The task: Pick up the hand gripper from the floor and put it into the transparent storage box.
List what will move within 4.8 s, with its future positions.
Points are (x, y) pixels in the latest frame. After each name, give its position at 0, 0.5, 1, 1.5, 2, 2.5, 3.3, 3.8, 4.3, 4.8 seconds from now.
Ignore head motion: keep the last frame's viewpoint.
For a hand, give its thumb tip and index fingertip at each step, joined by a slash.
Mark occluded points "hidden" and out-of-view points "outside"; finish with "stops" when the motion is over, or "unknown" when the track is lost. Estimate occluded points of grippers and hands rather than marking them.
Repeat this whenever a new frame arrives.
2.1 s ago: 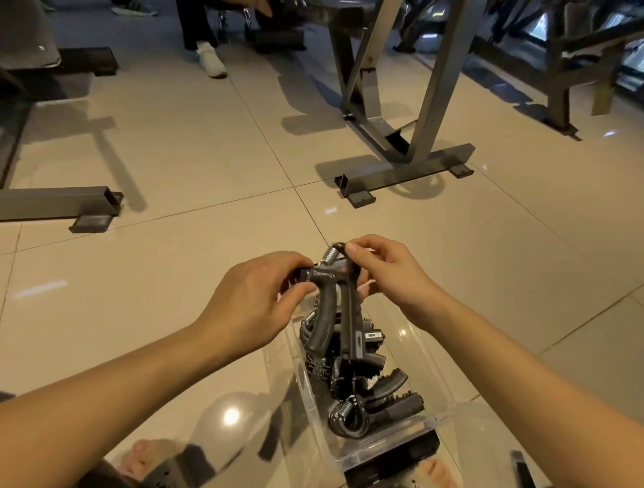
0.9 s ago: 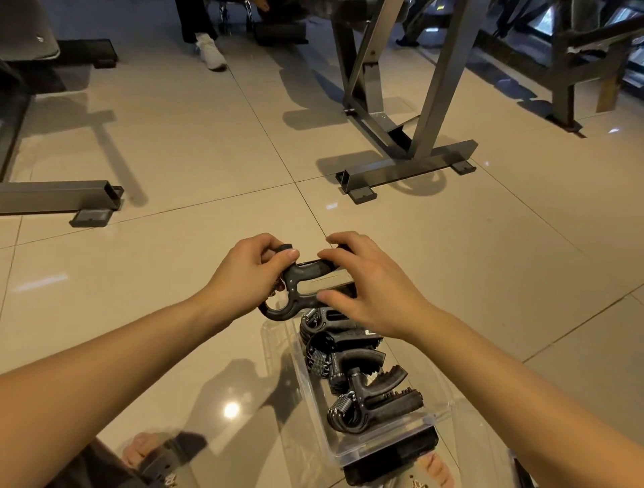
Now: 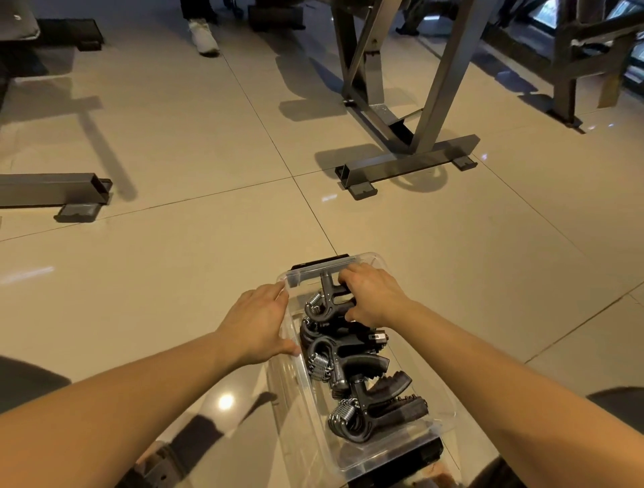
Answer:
dark grey hand gripper: (334, 300) (327, 311) (328, 312) stops
left hand: (306, 350)/(290, 286) (304, 349)/(287, 281) (304, 349)/(288, 282) (310, 348)/(292, 312) (299, 430)/(272, 373) outside unknown
right hand: (345, 313)/(343, 280) (335, 330)/(333, 294) (338, 329)/(335, 299) (345, 314)/(351, 281) (339, 384)/(354, 344) outside unknown

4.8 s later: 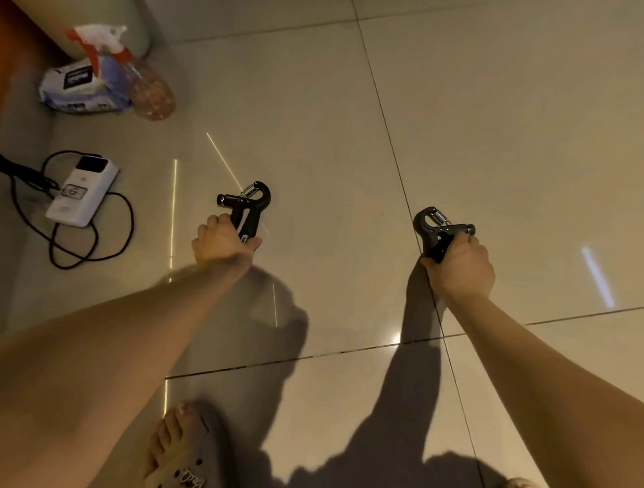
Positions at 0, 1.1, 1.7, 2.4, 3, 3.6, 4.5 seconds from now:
black hand gripper with counter: (245, 211) outside hidden hidden hidden hidden hidden
black hand gripper: (441, 235) outside hidden hidden hidden hidden hidden
left hand: (260, 239)/(229, 228) outside unknown
right hand: (425, 259)/(454, 248) outside unknown

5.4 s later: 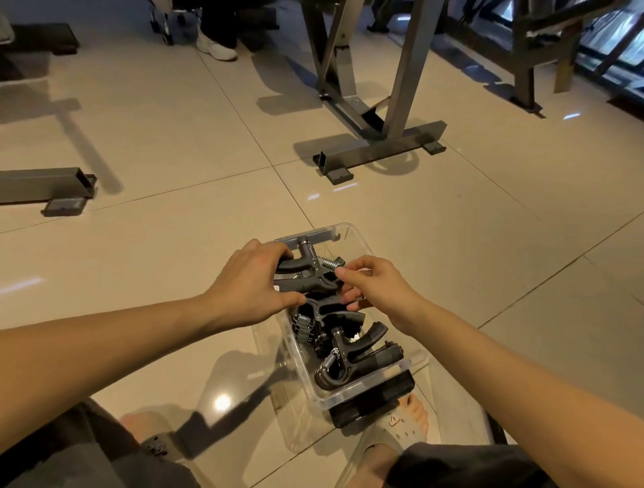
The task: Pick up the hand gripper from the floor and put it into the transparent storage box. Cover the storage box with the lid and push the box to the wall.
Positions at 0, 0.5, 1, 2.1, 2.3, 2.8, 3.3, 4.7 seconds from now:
black hand gripper with counter: (305, 274) (316, 294) (323, 266) (312, 278) (312, 278) hidden hidden hidden
transparent lid with black handle: (493, 425) (493, 425) (493, 425) (493, 425) (493, 425) (493, 425) (493, 425) (536, 394)
left hand: (310, 295)/(294, 260) (324, 264)/(323, 259) (316, 240)/(301, 249) (290, 330)/(269, 280) (289, 330)/(269, 279) (360, 327)/(355, 280) (453, 404)/(456, 360) (476, 308)/(459, 267)
right hand: (336, 271)/(341, 275) (328, 255)/(321, 249) (326, 253)/(336, 238) (338, 306)/(318, 284) (339, 306)/(319, 288) (444, 315)/(448, 296) (530, 462)/(537, 452) (542, 403)/(553, 388)

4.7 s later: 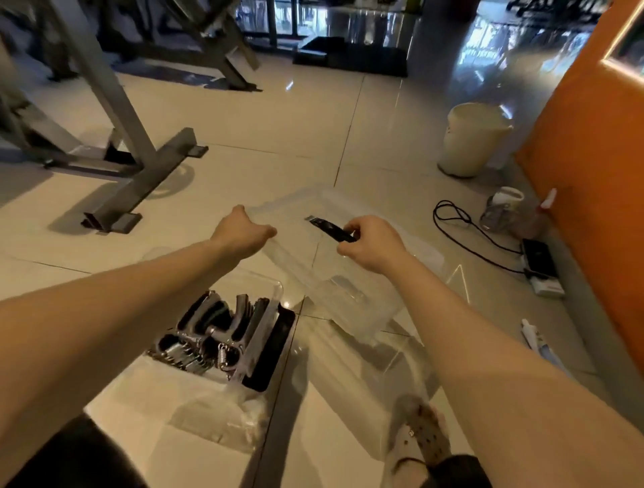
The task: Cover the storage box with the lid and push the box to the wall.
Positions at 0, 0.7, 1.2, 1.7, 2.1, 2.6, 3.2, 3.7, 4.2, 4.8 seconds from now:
transparent storage box: (206, 337) (206, 337) (206, 337) (206, 337) (206, 337) (199, 332) (193, 393) outside outside outside
transparent lid with black handle: (337, 247) (192, 316) (191, 312) (197, 309) (194, 307) (194, 308) (191, 370) outside outside outside
left hand: (274, 228)/(249, 212) (108, 331)/(82, 331) (103, 306)/(88, 318) (125, 295)/(116, 292) (122, 297)/(106, 299) (115, 299)/(114, 280) (90, 370)/(109, 340) (148, 432)/(182, 391) outside outside
right hand: (340, 248)/(341, 236) (194, 318)/(186, 310) (201, 312)/(193, 299) (251, 314)/(294, 318) (250, 323)/(265, 331) (259, 324)/(268, 328) (264, 401)/(277, 400) outside unknown

